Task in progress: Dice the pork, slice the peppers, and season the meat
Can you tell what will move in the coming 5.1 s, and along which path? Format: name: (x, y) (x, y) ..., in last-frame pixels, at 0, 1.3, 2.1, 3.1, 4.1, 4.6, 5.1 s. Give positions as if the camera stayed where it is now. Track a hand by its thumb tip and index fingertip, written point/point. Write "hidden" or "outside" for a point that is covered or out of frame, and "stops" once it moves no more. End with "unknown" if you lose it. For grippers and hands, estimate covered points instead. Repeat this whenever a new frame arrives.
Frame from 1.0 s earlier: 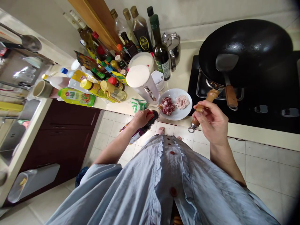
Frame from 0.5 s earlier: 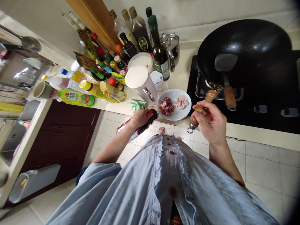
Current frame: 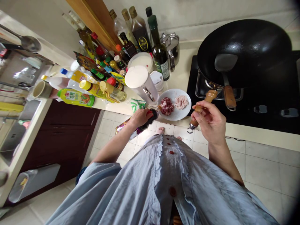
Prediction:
clear cooking wine bottle with red label: (136, 126) (135, 124) (135, 123) (145, 127) (102, 87) (124, 74) (126, 75)
tan bottle cap: (198, 109) (198, 109) (198, 109) (175, 109) (79, 61) (115, 55) (119, 57)
left hand: (152, 113)/(149, 115) (153, 113)/(149, 115) (153, 113)/(149, 115) (153, 116)/(149, 120) (76, 95)/(86, 96) (115, 75)/(119, 78) (117, 77)/(120, 78)
right hand: (194, 114)/(197, 104) (194, 113)/(197, 104) (195, 113)/(198, 104) (173, 112)/(171, 105) (148, 113)/(150, 106) (160, 110)/(164, 100) (165, 103)/(166, 102)

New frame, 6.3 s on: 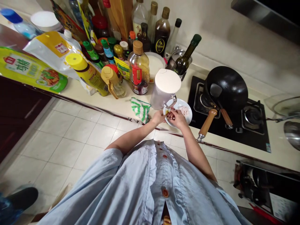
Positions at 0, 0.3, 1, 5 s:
yellow and white starch pouch: (54, 53) (54, 53) (54, 53) (126, 138)
right hand: (171, 116)/(170, 109) (172, 110)/(171, 107) (172, 113)/(169, 112) (154, 118)/(153, 122)

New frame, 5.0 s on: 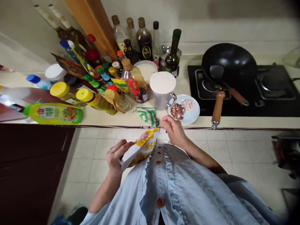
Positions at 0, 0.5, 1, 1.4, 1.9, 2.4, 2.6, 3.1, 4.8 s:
yellow and white starch pouch: (141, 148) (163, 138) (168, 134) (172, 134) (172, 135) (172, 134) (174, 135) (175, 133) (181, 130)
right hand: (160, 121)/(161, 125) (182, 115)/(180, 121) (182, 116)/(180, 118) (185, 114)/(183, 117) (185, 118)/(182, 120) (184, 121)/(184, 118) (186, 122)/(185, 117) (185, 120)/(183, 118) unknown

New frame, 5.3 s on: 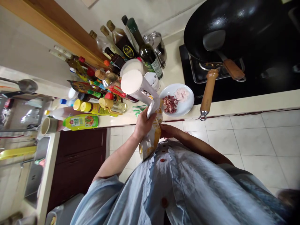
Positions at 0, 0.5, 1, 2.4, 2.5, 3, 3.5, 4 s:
yellow and white starch pouch: (152, 129) (154, 126) (152, 129) (145, 134) (146, 134) (151, 134) (151, 133) (153, 129)
small white pouch cap: hidden hidden hidden (166, 106) (165, 107) (169, 107) (169, 104) (170, 101)
left hand: (156, 113)/(156, 113) (155, 112)/(155, 115) (152, 112)/(152, 116) (138, 133)/(140, 138) (140, 134)/(142, 138) (145, 133)/(145, 138) (146, 132)/(146, 137) (147, 129)/(147, 134)
right hand: (156, 124)/(153, 129) (158, 119)/(153, 121) (156, 117)/(150, 121) (161, 108)/(161, 104) (161, 111)/(160, 105) (169, 109)/(163, 107) (167, 100)/(176, 111) (168, 93)/(174, 107)

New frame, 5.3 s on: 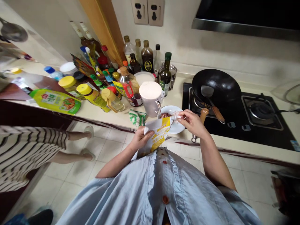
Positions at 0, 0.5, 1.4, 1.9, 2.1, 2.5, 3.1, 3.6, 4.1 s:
yellow and white starch pouch: (155, 135) (151, 141) (72, 145) (47, 116) (66, 98) (77, 91) (73, 88) stops
small white pouch cap: (178, 117) (175, 119) (122, 116) hidden hidden hidden (64, 71) stops
yellow squeeze bottle with flip lid: (94, 97) (94, 97) (94, 97) (94, 97) (94, 97) (94, 97) (94, 97) (99, 98) (85, 107)
left hand: (156, 132)/(149, 138) (147, 142)/(143, 146) (66, 145)/(74, 150) (47, 114)/(51, 122) (62, 96)/(67, 104) (74, 92)/(76, 93) (93, 113)/(80, 107) (107, 102)/(96, 98) (96, 115)/(90, 107)
right hand: (179, 117)/(179, 120) (173, 122)/(172, 122) (101, 117)/(109, 122) (118, 111)/(123, 110) (127, 114)/(133, 113) (126, 115)/(130, 114) (163, 113)/(166, 114) (100, 102)/(102, 99) (80, 102)/(82, 97)

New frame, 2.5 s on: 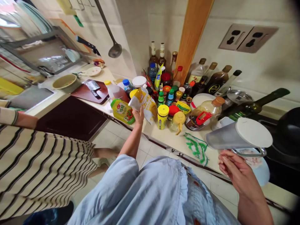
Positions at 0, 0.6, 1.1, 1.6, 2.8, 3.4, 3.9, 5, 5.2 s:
yellow squeeze bottle with flip lid: (163, 117) (163, 117) (162, 116) (160, 128) (200, 165) (243, 195) (241, 189) (239, 185) (238, 184)
left hand: (142, 106)/(140, 106) (161, 133)/(149, 124) (169, 121)/(158, 114) (158, 134)/(155, 125) (201, 180)/(200, 166) (252, 199)/(232, 189) (252, 192)/(233, 185) (247, 187)/(231, 180) (247, 186)/(232, 180)
right hand: (223, 157)/(221, 154) (265, 163)/(269, 166) (199, 137)/(196, 131) (165, 127)/(164, 120) (208, 175)/(201, 159) unknown

